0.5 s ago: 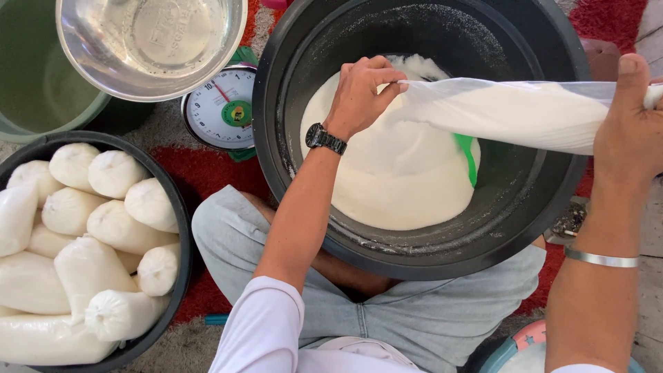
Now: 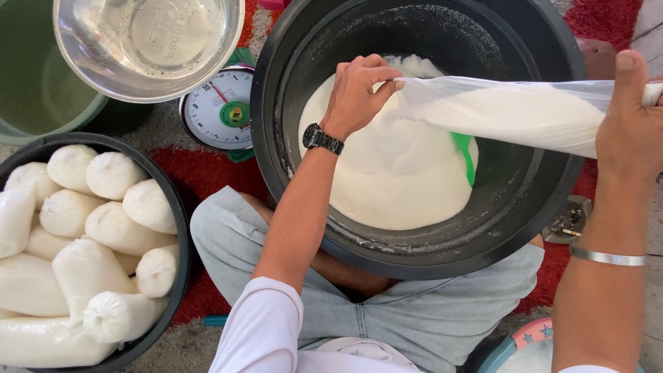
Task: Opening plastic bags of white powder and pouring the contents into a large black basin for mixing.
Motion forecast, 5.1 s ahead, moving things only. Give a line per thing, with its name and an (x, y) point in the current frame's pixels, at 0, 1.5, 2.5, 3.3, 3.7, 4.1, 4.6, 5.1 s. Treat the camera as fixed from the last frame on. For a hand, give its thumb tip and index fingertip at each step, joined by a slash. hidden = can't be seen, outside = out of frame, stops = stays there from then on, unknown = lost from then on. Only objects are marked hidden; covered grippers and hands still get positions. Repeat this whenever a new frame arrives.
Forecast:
clear plastic bag of white powder: (526, 111) (529, 100) (532, 93) (529, 87) (529, 83) (517, 87) (498, 80) (508, 64)
left hand: (398, 84)/(401, 80) (394, 79)/(396, 76) (393, 77)/(394, 72) (389, 75)/(391, 70) (388, 76)/(390, 71) (383, 78)/(385, 75) (371, 82)/(370, 82) (373, 82)/(370, 86)
right hand: (629, 58)/(637, 75) (630, 22)/(650, 39) (643, 13)/(644, 27) (635, 3)/(641, 20) outside/(645, 9) (576, 28)/(614, 31) (583, 64)/(589, 40) (609, 16)/(613, 10)

